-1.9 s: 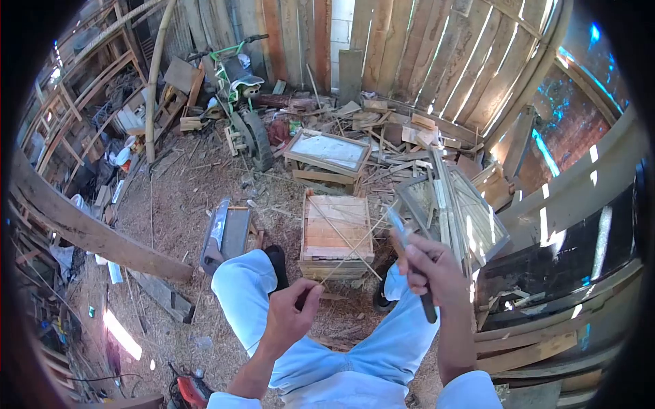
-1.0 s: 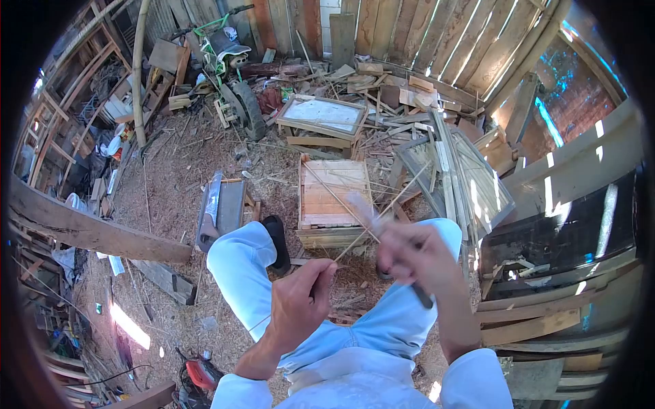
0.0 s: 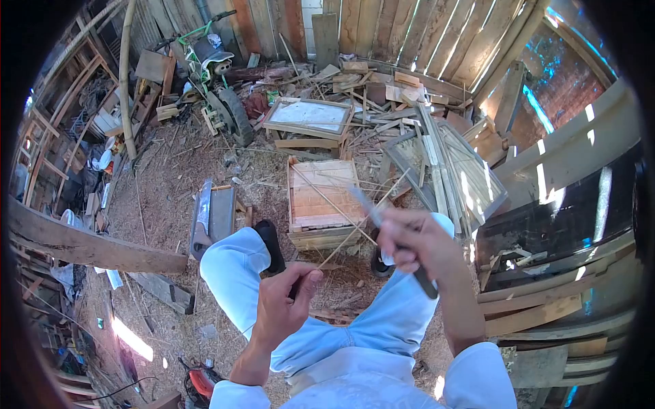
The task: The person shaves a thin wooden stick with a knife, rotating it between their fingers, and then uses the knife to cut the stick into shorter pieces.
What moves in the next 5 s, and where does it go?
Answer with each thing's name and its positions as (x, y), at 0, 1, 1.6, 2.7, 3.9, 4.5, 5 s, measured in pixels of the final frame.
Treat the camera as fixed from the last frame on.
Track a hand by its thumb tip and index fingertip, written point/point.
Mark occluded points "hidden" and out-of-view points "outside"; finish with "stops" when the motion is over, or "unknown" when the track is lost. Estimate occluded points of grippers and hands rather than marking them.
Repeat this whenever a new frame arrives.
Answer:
knife with dark handle: (396, 240) (396, 238) (380, 249) (385, 258) (409, 233) (426, 222) (403, 231)
thin wooden stick: (347, 240) (330, 229) (351, 244) (353, 247) (353, 248) (350, 246) (349, 243)
left hand: (315, 272)/(316, 275) (308, 259)/(313, 264) (327, 272)/(330, 275) (323, 278)/(328, 287) (321, 279)/(323, 283) (317, 273)/(319, 278) (320, 271)/(319, 272)
right hand: (389, 224)/(373, 218) (392, 223)/(374, 202) (374, 242)/(357, 234) (379, 248)/(362, 246) (403, 215)/(383, 206) (420, 201)/(401, 188) (401, 214)/(384, 212)

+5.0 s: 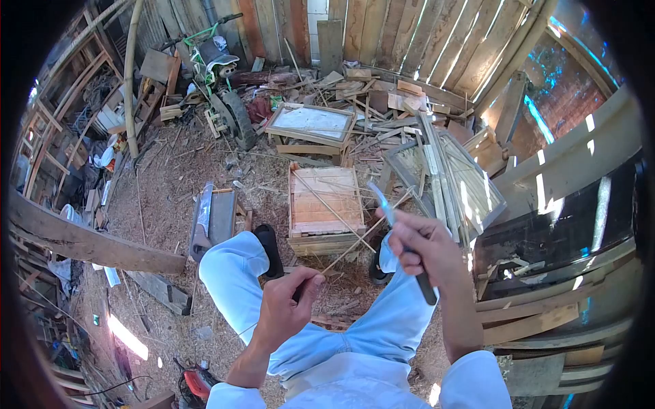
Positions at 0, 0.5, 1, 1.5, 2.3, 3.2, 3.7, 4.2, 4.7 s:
knife with dark handle: (402, 239) (375, 270) (399, 249) (422, 231) (362, 271) (360, 277) (374, 263) (396, 241) (393, 247)
left hand: (320, 276)/(319, 278) (323, 274)/(323, 276) (317, 278)/(316, 278) (306, 276)/(308, 281) (322, 267)/(321, 265) (322, 269)/(320, 266) (319, 268)/(319, 264) (313, 268)/(313, 264) (314, 266)/(313, 262)
right hand: (400, 224)/(384, 220) (375, 250)/(358, 240) (402, 225)/(383, 212) (417, 206)/(399, 193) (354, 259)/(335, 252) (360, 258)/(342, 252) (371, 246)/(353, 237) (392, 224)/(372, 212) (389, 231)/(369, 216)

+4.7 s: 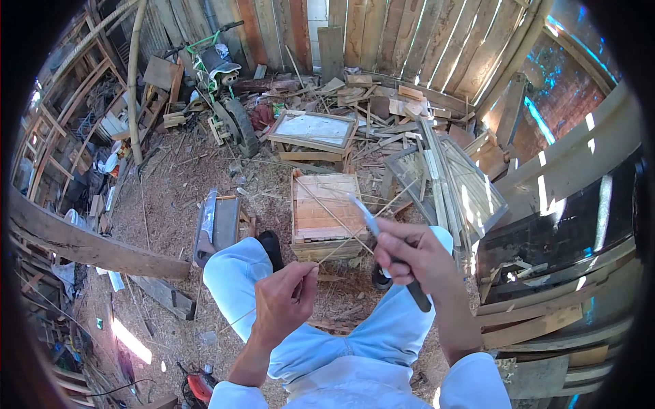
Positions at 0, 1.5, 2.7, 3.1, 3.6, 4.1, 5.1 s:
knife with dark handle: (391, 251) (397, 247) (360, 224) (384, 202) (401, 202) (414, 189) (389, 245)
thin wooden stick: (340, 247) (338, 252) (294, 168) (253, 173) (312, 201) (348, 171) (395, 205)
left hand: (315, 270)/(313, 266) (314, 272)/(313, 270) (304, 176)/(304, 172) (193, 158)/(204, 157) (213, 154)/(218, 151) (309, 234)/(318, 232) (326, 263)/(332, 259)
right hand: (386, 235)/(367, 221) (391, 227)/(373, 214) (345, 219)/(347, 226) (373, 196)/(374, 199) (390, 189)/(390, 183) (401, 188)/(399, 160) (386, 239)/(365, 223)

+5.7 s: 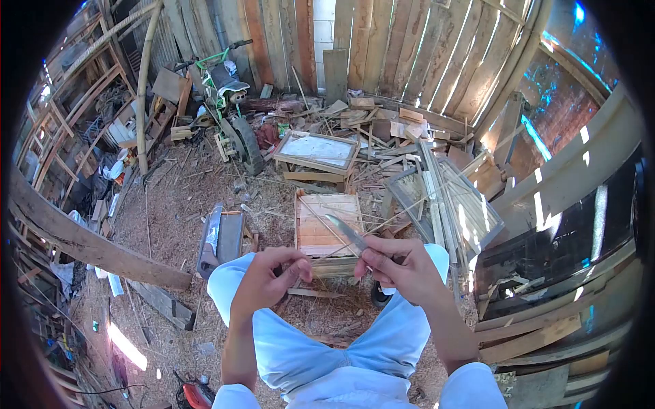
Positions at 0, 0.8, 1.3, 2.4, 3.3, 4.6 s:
knife with dark handle: (372, 259) (375, 268) (377, 272) (394, 264) (379, 266) (401, 253)
thin wooden stick: (385, 224) (417, 198) (418, 208) (414, 206) (411, 204) (409, 204)
left hand: (305, 259)/(309, 262) (348, 261)/(350, 255) (345, 267)/(344, 258) (339, 272)/(342, 265) (338, 264)/(341, 257) (336, 265)/(336, 264)
right hand: (369, 252)/(353, 240) (376, 261)/(358, 247) (375, 268)/(355, 255) (387, 256)/(371, 248) (374, 260)/(357, 246) (396, 246)/(381, 225)

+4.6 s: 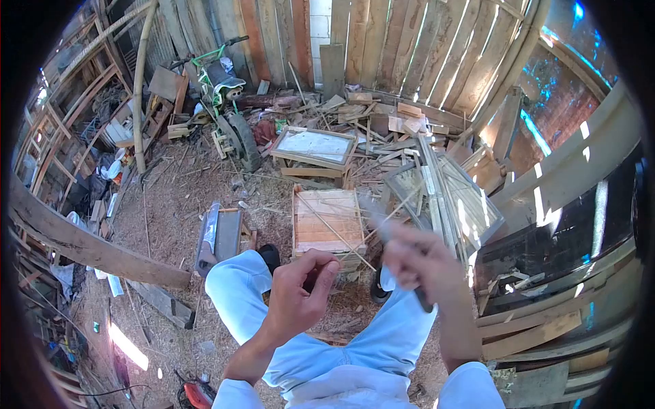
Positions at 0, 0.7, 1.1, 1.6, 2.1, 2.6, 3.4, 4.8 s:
knife with dark handle: (399, 252) (385, 265) (414, 243) (408, 249) (405, 246) (394, 258) (376, 273) (402, 251)
thin wooden stick: (407, 200) (414, 199) (411, 204) (406, 207) (405, 204) (403, 207) (410, 215) (392, 222)
left hand: (332, 264)/(332, 263) (332, 265)/(337, 267) (330, 271)/(335, 270) (322, 268)/(325, 265) (330, 264)/(332, 260) (328, 267)/(328, 262) (340, 268)/(342, 261) (319, 274)/(320, 269)
right hand: (394, 244)/(378, 222) (381, 262)/(362, 242) (404, 242)/(386, 219) (403, 241)/(386, 221) (405, 235)/(385, 216) (392, 251)/(372, 231) (376, 268)/(353, 249) (399, 244)/(380, 228)

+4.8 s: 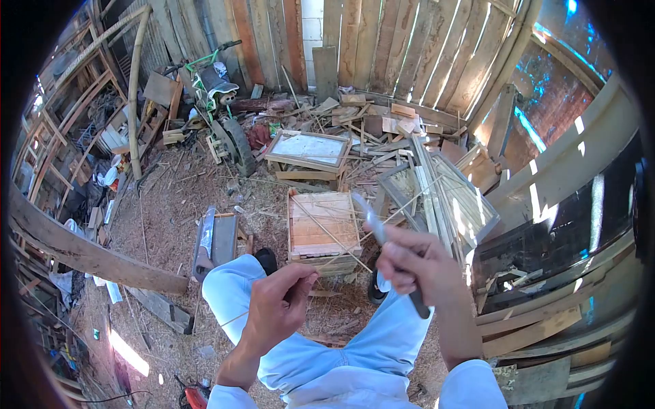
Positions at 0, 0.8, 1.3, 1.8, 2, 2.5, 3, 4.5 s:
knife with dark handle: (393, 253) (405, 244) (382, 265) (369, 267) (397, 247) (378, 273) (393, 259) (417, 240)
thin wooden stick: (383, 224) (379, 226) (383, 224) (382, 224) (376, 230) (383, 236) (376, 239) (369, 234)
left hand: (312, 277)/(312, 272) (314, 274)/(316, 267) (316, 270)/(316, 265) (324, 271)/(322, 266) (316, 274)/(317, 274) (327, 278)/(326, 271) (320, 280)/(318, 274) (301, 275)/(299, 272)
right hand: (390, 245)/(371, 230) (395, 238)/(378, 225) (379, 251)/(359, 235) (364, 261)/(347, 243) (394, 236)/(376, 215) (376, 265)/(355, 251) (393, 250)/(370, 237) (418, 228)/(401, 210)

